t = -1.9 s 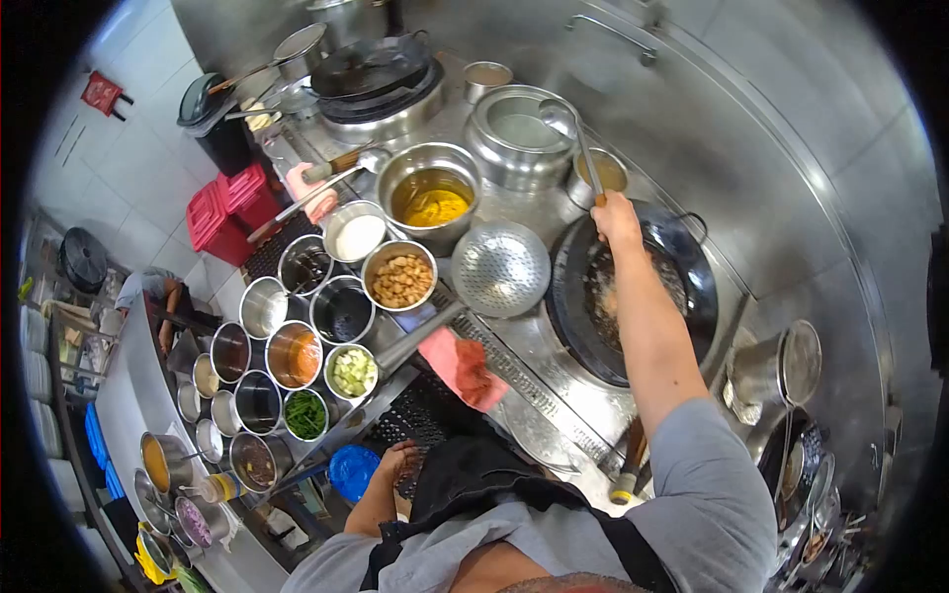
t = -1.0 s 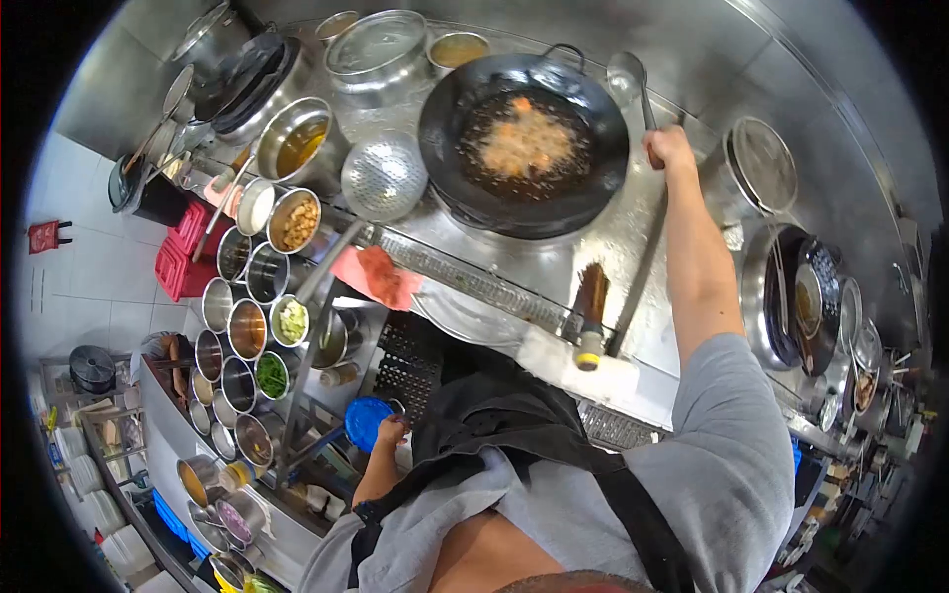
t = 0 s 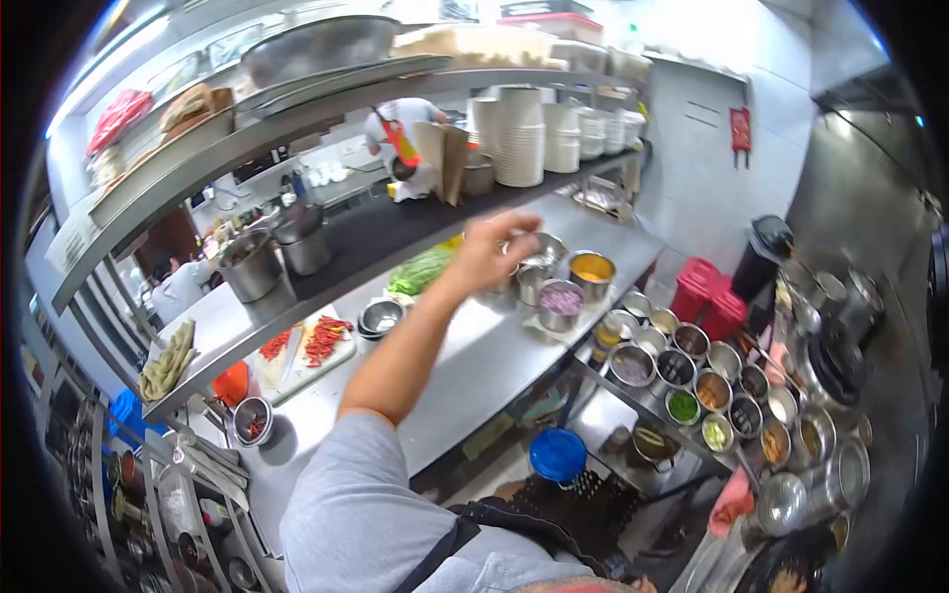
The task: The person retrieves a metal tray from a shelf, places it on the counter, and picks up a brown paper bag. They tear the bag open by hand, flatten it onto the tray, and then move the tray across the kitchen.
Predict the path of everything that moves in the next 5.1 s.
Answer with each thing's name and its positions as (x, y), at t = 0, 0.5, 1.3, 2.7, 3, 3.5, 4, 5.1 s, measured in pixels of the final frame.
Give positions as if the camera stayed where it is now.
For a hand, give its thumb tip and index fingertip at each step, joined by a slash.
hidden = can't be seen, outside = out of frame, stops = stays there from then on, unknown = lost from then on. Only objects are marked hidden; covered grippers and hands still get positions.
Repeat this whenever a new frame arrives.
rectangular metal tray: (350, 89) (350, 89) (357, 78) (427, 94) (524, 201) (540, 322) (440, 398) (330, 454)
second rectangular metal tray: (344, 77) (345, 73) (352, 43) (311, 24) (340, 46) hidden hidden hidden
large steel basin: (319, 49) (319, 49) (351, 9) outside (389, 1) hidden hidden hidden
left hand: (531, 238)/(538, 217) (255, 101)/(256, 90) (273, 47)/(273, 31) (204, 44)/(179, 38) (238, 59)/(219, 51) (273, 110)/(275, 99) (347, 427)/(340, 428) (295, 489)/(281, 480)
right hand: (635, 587)/(642, 583) (538, 275)/(536, 264) (368, 52)/(379, 64) (567, 86)/(559, 80) (681, 255)/(671, 231) (679, 335)/(672, 309) (558, 350)/(541, 334) (405, 424)/(394, 411)

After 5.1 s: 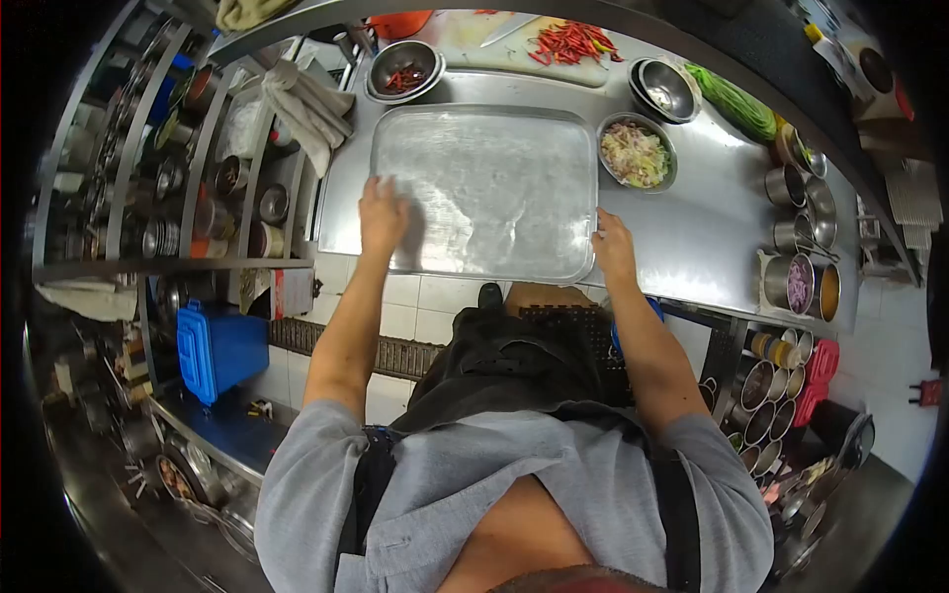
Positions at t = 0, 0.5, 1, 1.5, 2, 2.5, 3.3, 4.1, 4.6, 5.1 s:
brown paper bag: hidden hidden hidden hidden hidden (815, 220) (383, 252) (352, 277) (270, 250) (201, 239)
left hand: (401, 194)/(391, 172) (492, 211)/(488, 178) (855, 196)/(856, 181) unknown
right hand: (598, 228)/(599, 202) (618, 248)/(626, 230) (912, 220)/(908, 209) (914, 197)/(916, 192) (923, 200)/(917, 191) (840, 275)/(843, 255) (462, 274)/(436, 251) (368, 244)/(365, 243) (284, 223)/(283, 208) (220, 245)/(218, 222)

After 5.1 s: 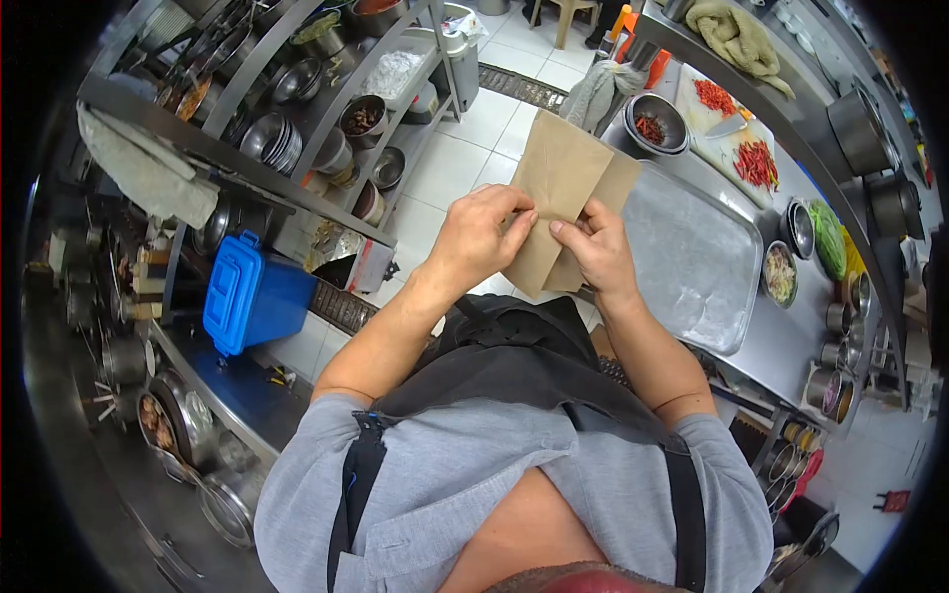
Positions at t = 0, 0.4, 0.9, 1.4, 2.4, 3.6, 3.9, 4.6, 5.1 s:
brown paper bag: (564, 203) (532, 196) (535, 212) (511, 219) (515, 211) (519, 184) (466, 178) (489, 173) (534, 178)
left hand: (529, 210)/(526, 200) (499, 202)/(492, 201) (498, 211)/(493, 203) (467, 126)/(461, 75) (465, 196)/(461, 199) (520, 190)/(525, 173) (511, 199)/(511, 185) (507, 179)/(514, 162) (472, 139)/(460, 121)
right hand: (557, 220)/(552, 187) (529, 212)/(525, 182) (526, 199)/(527, 202) (536, 192)/(525, 184) (575, 222)/(581, 210) (543, 211)/(552, 190) (529, 196)/(533, 179) (544, 191)/(545, 189) (552, 180)/(562, 176)

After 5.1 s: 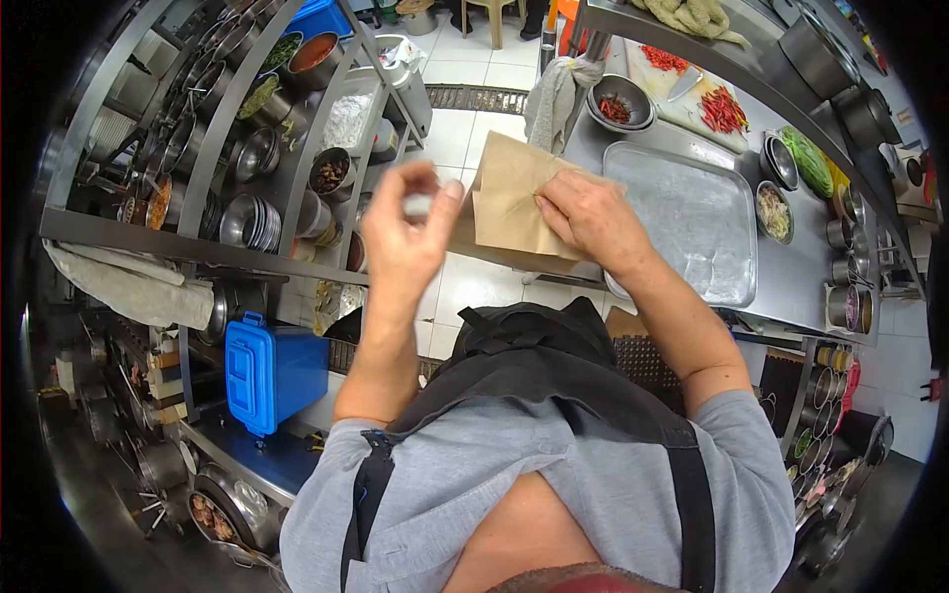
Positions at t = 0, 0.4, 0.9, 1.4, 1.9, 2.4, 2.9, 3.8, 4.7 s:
brown paper bag: (526, 203) (537, 211) (540, 206) (545, 200) (539, 201) (527, 160) (533, 174) (599, 207) (725, 347)
left hand: (459, 185)/(440, 169) (487, 187)/(460, 185) (504, 188)/(491, 196) (507, 182)/(499, 182) (513, 186)/(505, 183) (449, 122)/(447, 127) (430, 97)/(429, 106) (494, 156)/(497, 162) (741, 299)/(743, 284)
right hand: (545, 201)/(554, 194) (545, 206)/(555, 201) (548, 205)/(557, 197) (553, 201)/(562, 190) (554, 183)/(557, 166) (594, 167)/(584, 164) (615, 218)/(608, 218) (671, 247)/(672, 255) (668, 488)/(665, 498)

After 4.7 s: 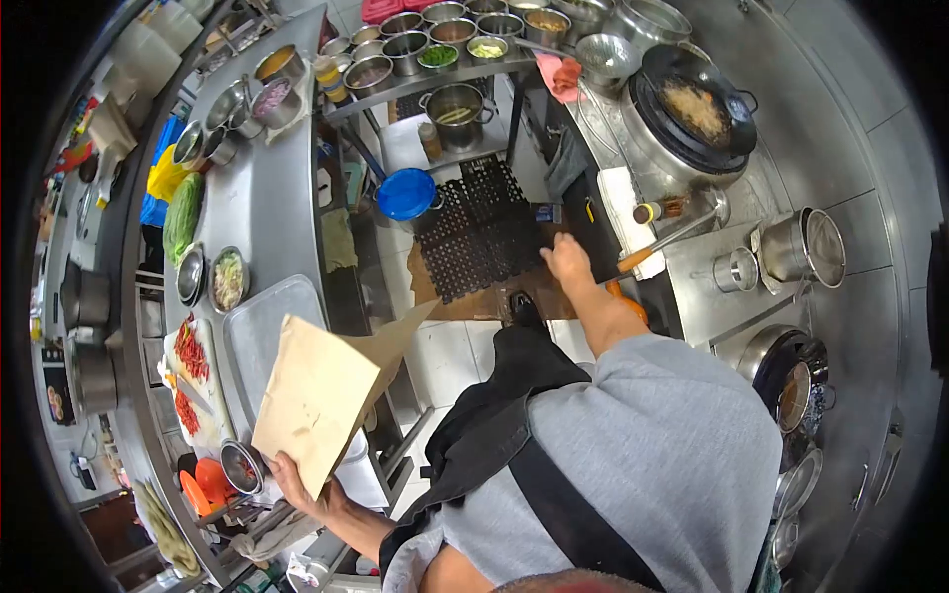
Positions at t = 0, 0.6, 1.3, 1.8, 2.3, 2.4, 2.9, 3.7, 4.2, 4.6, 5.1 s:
brown paper bag: (326, 397) (428, 250) (430, 223) (411, 218) (346, 335) (337, 374) (306, 532) (439, 414) (518, 351) (540, 328) (536, 313)
left hand: (276, 456)/(268, 436) (383, 257)/(380, 257) (389, 229)/(384, 228) (369, 247)/(359, 243) (335, 396)/(324, 387) (336, 438)/(324, 425) (287, 549)/(279, 536) (401, 387)/(403, 393) (512, 304)/(499, 308) (544, 286)/(529, 287) (531, 272)/(518, 277)
right hand: (542, 248)/(557, 238) (573, 241)/(593, 230) (581, 243)/(596, 227) (576, 246)/(585, 236) (406, 266)/(411, 287) (359, 342)/(368, 354) (298, 527)/(294, 520) (479, 421)/(467, 398) (688, 326)/(676, 323) (703, 325)/(693, 322) (786, 301)/(772, 284)

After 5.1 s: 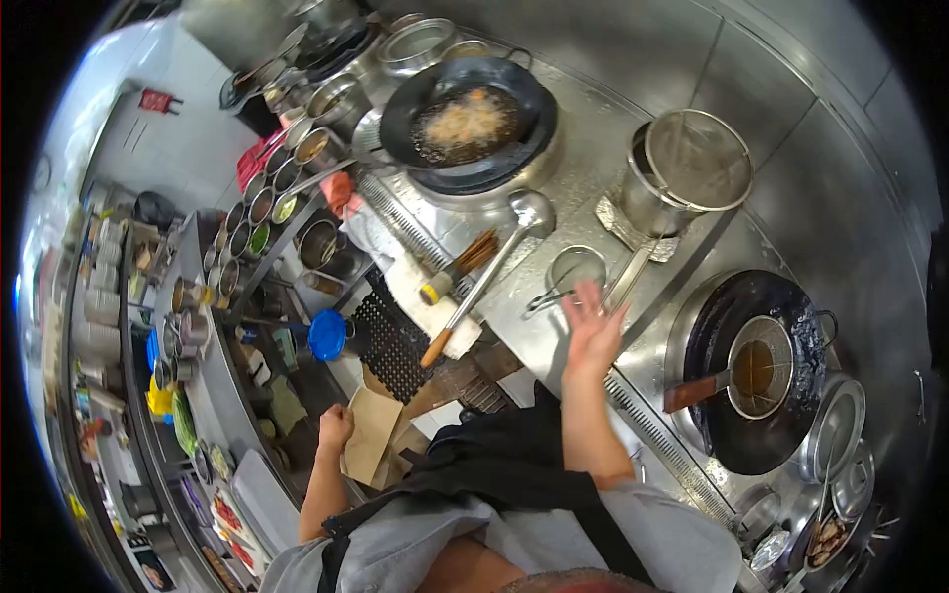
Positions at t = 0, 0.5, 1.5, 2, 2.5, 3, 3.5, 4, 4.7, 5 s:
brown paper bag: (371, 433) (339, 454) (347, 449) (339, 446) (316, 475) (284, 527) (281, 591) outside stops
wire mesh strainer: (698, 160) (686, 155) (417, 97) (389, 135) (430, 116) (252, 384) hidden hidden hidden hidden
left hand: (347, 406)/(344, 412) (314, 438)/(316, 439) (320, 438)/(325, 442) (311, 434)/(318, 439) (288, 472)/(295, 474) (271, 555)/(276, 552) outside outside outside outside
right hand: (627, 300)/(605, 283) (604, 189)/(596, 183) (462, 193)/(453, 180) (478, 205)/(470, 183) (482, 179)/(481, 160) (278, 462)/(278, 459) (273, 588)/(274, 585) outside stops

